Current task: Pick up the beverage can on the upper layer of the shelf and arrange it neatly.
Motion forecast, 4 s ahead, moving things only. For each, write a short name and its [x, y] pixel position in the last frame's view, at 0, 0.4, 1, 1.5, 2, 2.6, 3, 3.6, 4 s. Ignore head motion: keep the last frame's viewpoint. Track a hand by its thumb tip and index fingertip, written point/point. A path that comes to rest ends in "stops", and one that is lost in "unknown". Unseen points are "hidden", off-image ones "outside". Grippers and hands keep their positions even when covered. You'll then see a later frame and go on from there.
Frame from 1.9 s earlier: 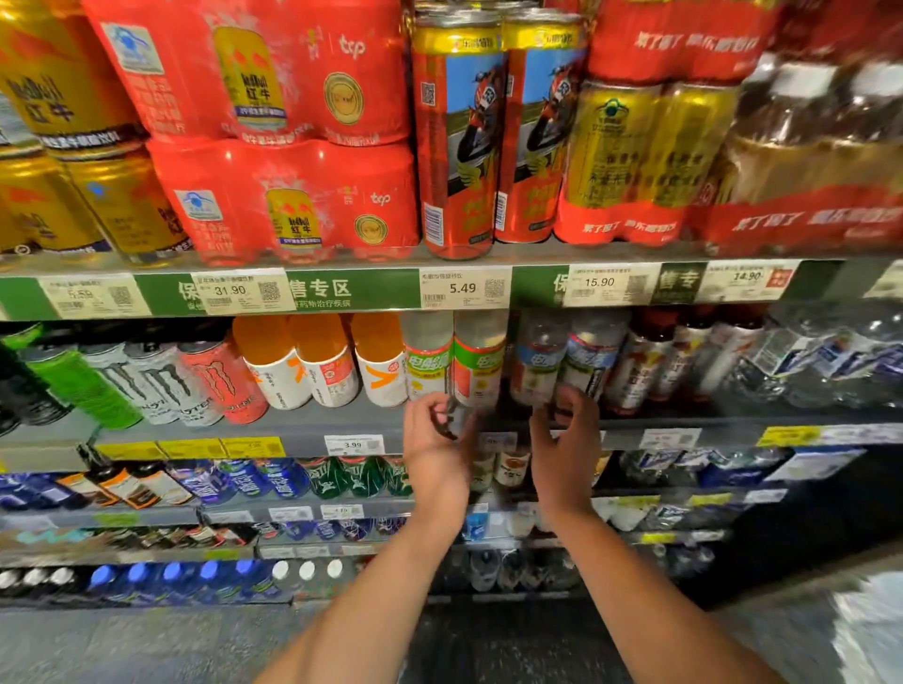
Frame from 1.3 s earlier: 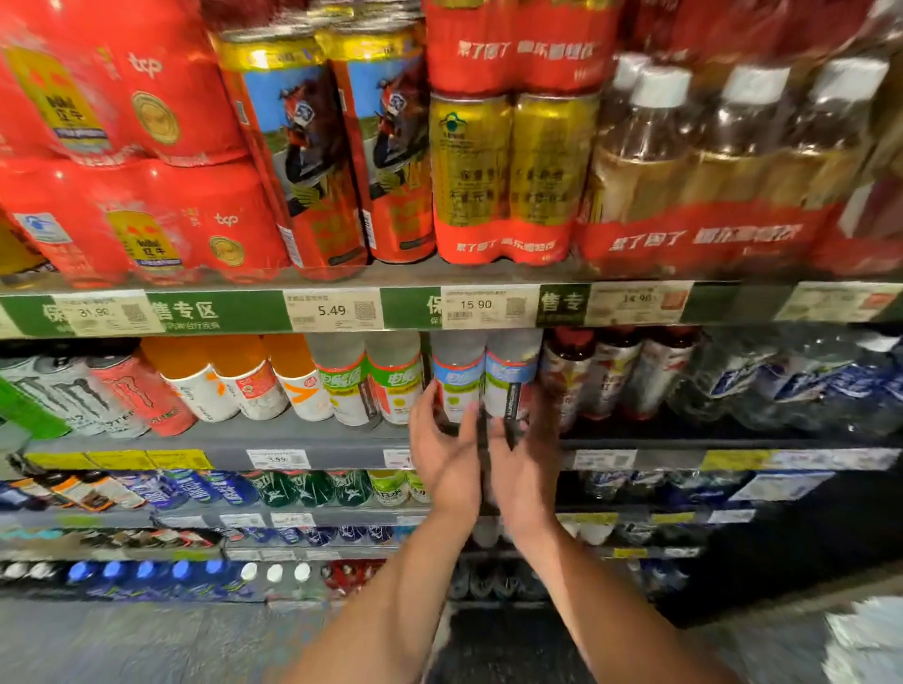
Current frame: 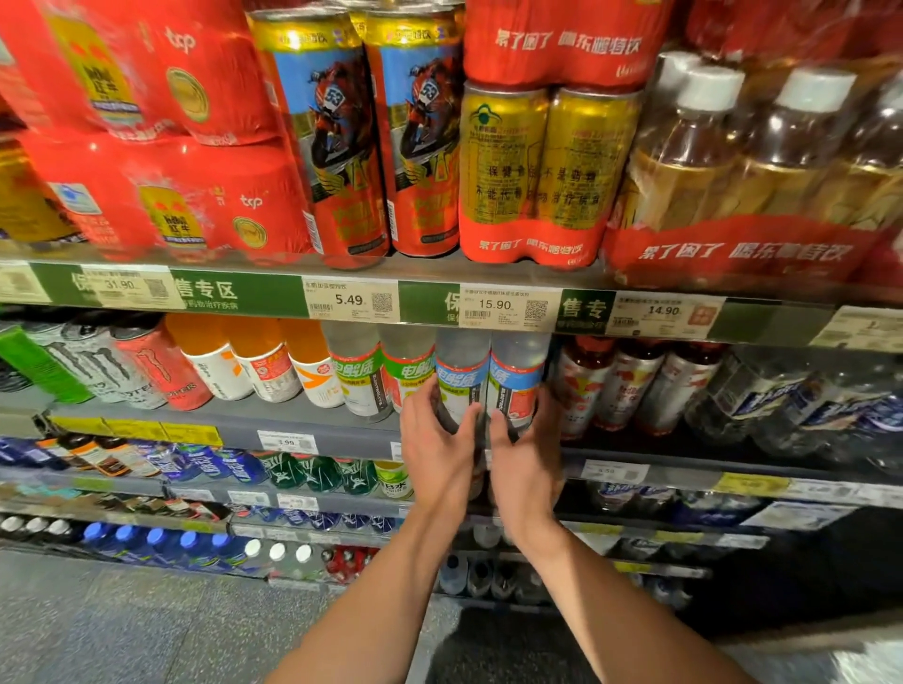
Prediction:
left hand: [476, 404]/[437, 377] [476, 406]/[438, 378] [473, 405]/[441, 385] [481, 410]/[456, 405] [584, 426]/[548, 384] [591, 408]/[561, 385] [602, 419]/[569, 401] [768, 456]/[726, 418] [755, 420]/[705, 396]
right hand: [503, 405]/[537, 390] [485, 407]/[545, 381] [481, 414]/[537, 404] [532, 433]/[545, 415] [658, 428]/[689, 403] [658, 412]/[690, 390] [655, 422]/[693, 403] [821, 469]/[855, 451] [827, 459]/[856, 421]

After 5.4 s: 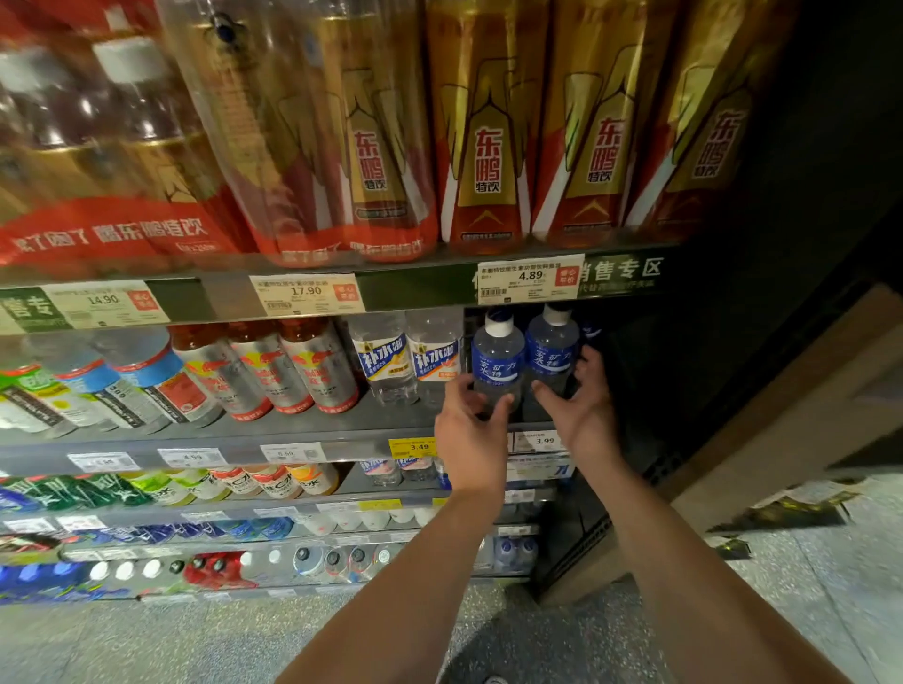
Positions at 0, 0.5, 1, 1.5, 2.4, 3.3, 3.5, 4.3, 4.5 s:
pink vitamin C water bottle: [275, 481] [275, 481] [275, 481] [275, 481] [285, 459] [296, 465] stops
orange vitamin B water bottle: [315, 478] [315, 478] [315, 478] [315, 478] [321, 458] [338, 458] [340, 457] [351, 453] [350, 455]
pink vitamin C water bottle: [237, 481] [237, 481] [237, 481] [237, 481] [237, 481] [234, 463] [238, 458] [262, 459] [262, 463]
left hand: [511, 396]/[480, 379] [391, 465]/[370, 448] [246, 593]/[218, 574] [276, 536]/[253, 525] [300, 482]/[271, 461] [264, 473]/[223, 466] [268, 468]/[229, 459] [281, 485]/[254, 463] [278, 493]/[252, 469]
right hand: [536, 388]/[571, 348] [469, 461]/[494, 430] [320, 579]/[348, 549] [315, 549]/[335, 530] [296, 481]/[328, 456] [310, 492]/[346, 468] [312, 487]/[348, 464] [323, 482]/[353, 461] [320, 486]/[357, 463]

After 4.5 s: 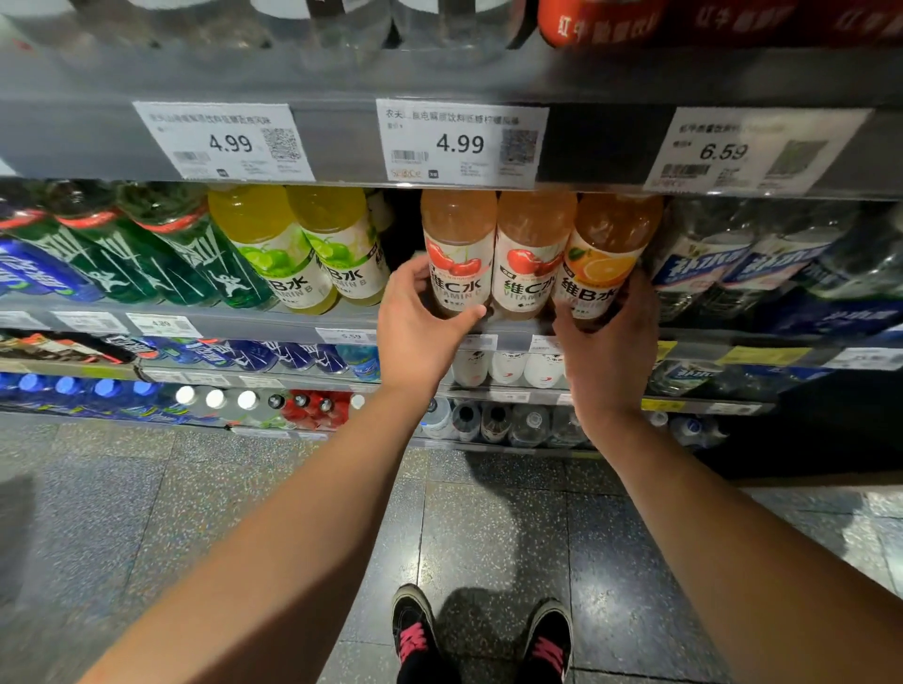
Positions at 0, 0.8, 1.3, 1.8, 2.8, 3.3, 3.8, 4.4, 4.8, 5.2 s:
lime vitamin B water bottle: [275, 251] [274, 243] [283, 242] [302, 239] [353, 256] stops
lime vitamin B water bottle: [343, 247] [342, 240] [373, 248] [384, 252] stops
green sports drink bottle: [68, 247] [68, 247] [68, 247] [68, 247] [68, 247] [68, 247] [68, 247] [85, 237] [75, 239] [86, 237]
left hand: [484, 306]/[434, 263] [313, 280]/[252, 256] [317, 274]/[262, 248] [339, 277]/[291, 239] [290, 316]/[234, 291] [169, 288]/[112, 257] [183, 265]/[138, 237] [124, 257]/[67, 234] [97, 266]/[61, 243] outside
right hand: [559, 300]/[626, 269] [321, 288]/[382, 244] [346, 295]/[393, 254] [468, 307]/[489, 299] [427, 339]/[468, 303] [206, 300]/[254, 266] [200, 271]/[253, 242] [196, 272]/[253, 247] [174, 279]/[258, 254] outside/[70, 274]

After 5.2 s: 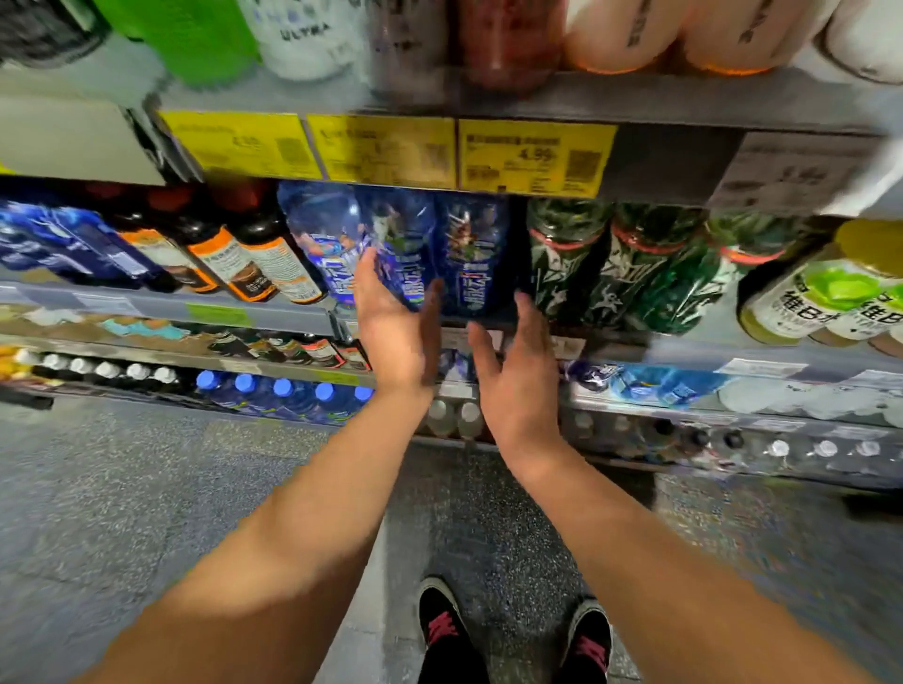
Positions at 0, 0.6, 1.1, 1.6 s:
left hand: [434, 279]/[375, 252] [422, 268]/[376, 242] [389, 288]/[355, 275] [375, 267]/[324, 256]
right hand: [471, 322]/[514, 293] [452, 282]/[505, 269] [449, 290]/[496, 285] [452, 289]/[498, 288]

